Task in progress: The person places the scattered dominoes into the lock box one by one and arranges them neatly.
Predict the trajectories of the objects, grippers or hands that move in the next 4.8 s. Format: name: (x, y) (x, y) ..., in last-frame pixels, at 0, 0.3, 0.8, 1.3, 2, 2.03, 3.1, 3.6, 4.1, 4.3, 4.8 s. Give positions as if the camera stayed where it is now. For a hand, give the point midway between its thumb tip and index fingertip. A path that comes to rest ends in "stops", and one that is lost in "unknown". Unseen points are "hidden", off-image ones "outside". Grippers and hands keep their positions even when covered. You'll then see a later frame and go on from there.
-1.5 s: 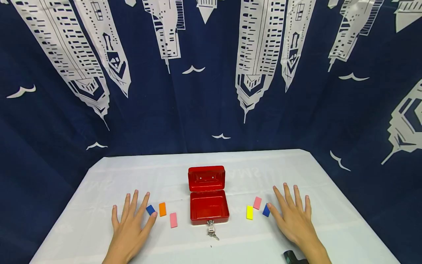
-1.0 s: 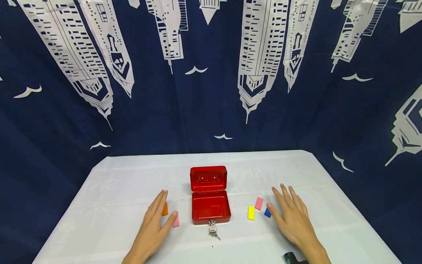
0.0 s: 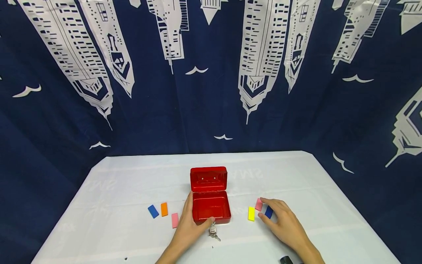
yellow domino: (251, 213) (251, 213) (251, 213) (251, 214) (251, 214) (251, 214) (251, 212) (248, 208) (244, 205) (240, 203) (232, 202)
right hand: (264, 207) (259, 211) (257, 215) (256, 214) (255, 214) (255, 214) (254, 212) (253, 210) (247, 206) (245, 205) (235, 204)

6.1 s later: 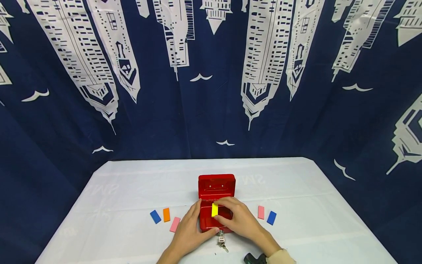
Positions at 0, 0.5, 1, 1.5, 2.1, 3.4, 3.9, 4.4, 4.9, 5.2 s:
yellow domino: (215, 210) (210, 213) (206, 216) stops
right hand: (219, 211) (214, 213) (210, 216) (210, 221) (209, 220) (210, 217) (221, 210) (233, 205) (243, 202) (249, 201)

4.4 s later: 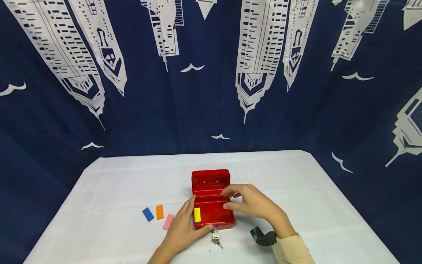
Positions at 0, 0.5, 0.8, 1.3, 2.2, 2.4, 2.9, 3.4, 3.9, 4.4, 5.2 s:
pink domino: (257, 208) (257, 208) (257, 208) (257, 208) (257, 208) (257, 208) (256, 207) (256, 206) (254, 201) (252, 197) (244, 197)
right hand: (228, 202) (238, 198) (244, 197) (253, 198) (260, 205) (260, 206) (260, 209) (260, 208) (257, 203) (255, 199) (247, 197)

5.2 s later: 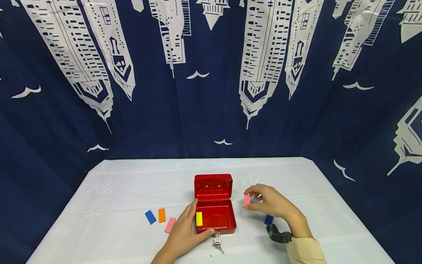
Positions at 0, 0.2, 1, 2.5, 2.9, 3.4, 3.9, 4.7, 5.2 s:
pink domino: (247, 200) (244, 201) (233, 205) (211, 211) (207, 215) (206, 218) stops
right hand: (249, 202) (246, 202) (236, 205) (215, 212) (212, 217) (212, 219) stops

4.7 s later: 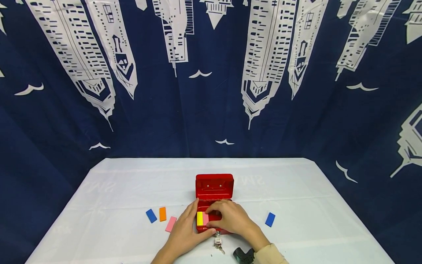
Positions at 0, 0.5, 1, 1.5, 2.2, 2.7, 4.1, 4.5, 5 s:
right hand: (211, 220) (211, 220) (212, 219) (216, 217) (226, 211) (235, 208) (263, 202) (266, 205) (271, 210)

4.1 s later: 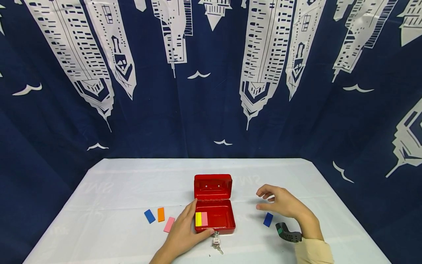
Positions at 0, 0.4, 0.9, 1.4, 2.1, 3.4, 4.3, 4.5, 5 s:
blue domino: (268, 219) (268, 219) (268, 219) (268, 219) (268, 218) (264, 209) (254, 203) (251, 202) (245, 201)
right hand: (261, 202) (264, 205) (269, 210) (273, 216) (273, 220) (267, 211) (256, 204) (254, 203) (248, 203)

